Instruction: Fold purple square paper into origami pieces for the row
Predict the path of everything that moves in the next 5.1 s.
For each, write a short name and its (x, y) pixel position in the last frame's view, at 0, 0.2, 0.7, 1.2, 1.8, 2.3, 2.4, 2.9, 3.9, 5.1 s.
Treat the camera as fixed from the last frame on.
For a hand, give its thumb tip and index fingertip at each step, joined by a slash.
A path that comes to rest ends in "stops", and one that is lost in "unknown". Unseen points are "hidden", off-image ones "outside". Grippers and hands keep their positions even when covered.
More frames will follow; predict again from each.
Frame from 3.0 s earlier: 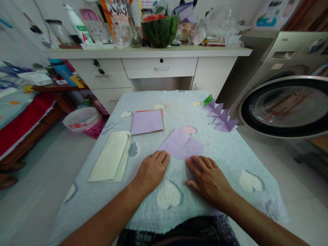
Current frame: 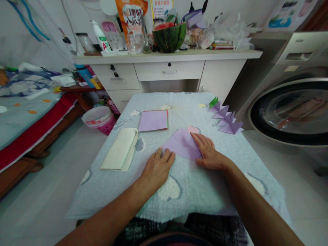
creased purple square paper: (183, 146) (183, 146) (181, 140) (185, 134) (186, 145) stops
left hand: (163, 162)/(173, 154) (165, 161)/(172, 155) (184, 154)/(188, 150) (172, 154)/(176, 152) (175, 161)/(177, 161) (169, 159)/(170, 161) (168, 158)/(171, 160) (169, 159)/(172, 159) (170, 154)/(170, 156) (187, 173)/(192, 163)
right hand: (197, 158)/(191, 134) (197, 154)/(193, 144) (191, 153)/(192, 150) (201, 148)/(196, 142) (198, 157)/(192, 159) (192, 160)/(190, 162) (193, 160)/(192, 162) (193, 161)/(193, 163) (197, 155)/(200, 159) (199, 154)/(200, 151)

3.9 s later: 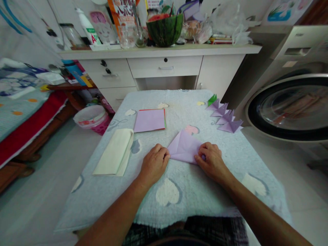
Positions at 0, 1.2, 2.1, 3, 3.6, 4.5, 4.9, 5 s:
left hand: (168, 155)/(168, 158) (187, 176)/(191, 164) (186, 176)/(190, 164) (175, 166)/(180, 159) (166, 154)/(167, 155) (163, 153)/(164, 155) (159, 153)/(161, 155) (158, 154)/(161, 154)
right hand: (196, 155)/(199, 160) (198, 155)/(200, 152) (199, 154)/(200, 150) (189, 164)/(187, 162) (180, 176)/(176, 161) (174, 179)/(169, 160) (171, 181)/(167, 157) (171, 181)/(167, 157)

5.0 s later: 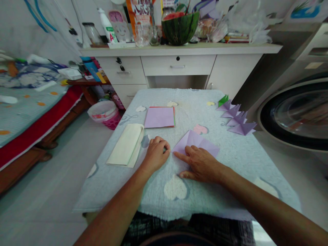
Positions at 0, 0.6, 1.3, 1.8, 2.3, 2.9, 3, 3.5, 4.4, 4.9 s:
left hand: (167, 150)/(169, 150) (172, 149)/(170, 148) (166, 149)/(169, 147) (171, 150)/(169, 147) (171, 148)/(169, 145) (173, 150)/(169, 144) (173, 150)/(169, 144) (172, 150)/(169, 144) (175, 150)/(177, 145) (197, 178)/(200, 159)
right hand: (179, 177)/(175, 154) (177, 177)/(173, 153) (177, 177)/(174, 154) (178, 179)/(173, 153) (178, 179)/(175, 153) (183, 177)/(180, 156) (184, 177)/(181, 157) (197, 181)/(193, 162) (214, 172)/(213, 172) (209, 161)/(206, 154)

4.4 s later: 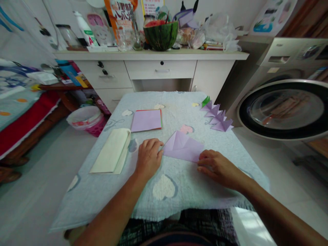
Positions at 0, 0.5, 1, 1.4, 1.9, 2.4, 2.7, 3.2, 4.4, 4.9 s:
left hand: (163, 151)/(164, 147) (185, 176)/(187, 157) (181, 168)/(183, 150) (176, 162)/(181, 157) (171, 156)/(178, 153) (173, 164)/(174, 164) (167, 160)/(167, 162) (164, 156)/(167, 157) (165, 153)/(165, 154) (178, 168)/(182, 160)
right hand: (199, 168)/(198, 169) (195, 159)/(192, 152) (194, 161)/(195, 155) (195, 167)/(192, 168) (203, 162)/(190, 153) (189, 165)/(180, 158) (188, 167)/(179, 162) (189, 157)/(189, 161) (191, 153)/(191, 144) (192, 153)/(191, 143)

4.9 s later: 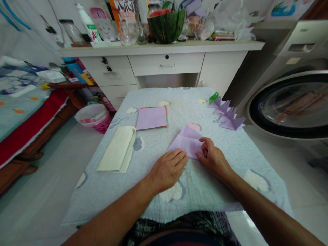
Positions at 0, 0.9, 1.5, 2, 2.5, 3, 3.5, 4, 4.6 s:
right hand: (199, 153)/(199, 142) (203, 151)/(202, 144) (203, 151)/(203, 144) (203, 151)/(201, 146) (196, 155)/(192, 156) (187, 168)/(187, 152) (184, 169)/(184, 154) (182, 171)/(180, 154) (182, 171)/(178, 154)

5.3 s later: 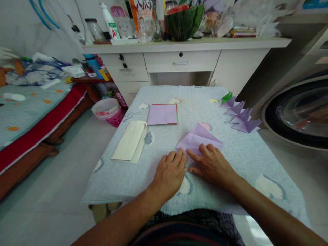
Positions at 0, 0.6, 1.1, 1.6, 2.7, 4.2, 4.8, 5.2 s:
left hand: (185, 167)/(185, 154) (185, 167)/(182, 152) (186, 166)/(184, 151) (187, 165)/(186, 151) (186, 164)/(188, 152) (199, 162)/(199, 162) (196, 157)/(192, 160) (196, 154)/(199, 151)
right hand: (189, 168)/(187, 151) (189, 169)/(187, 151) (188, 169)/(186, 150) (187, 169)/(186, 149) (204, 174)/(204, 159) (207, 154)/(216, 134) (218, 158)/(220, 136) (211, 155)/(213, 146)

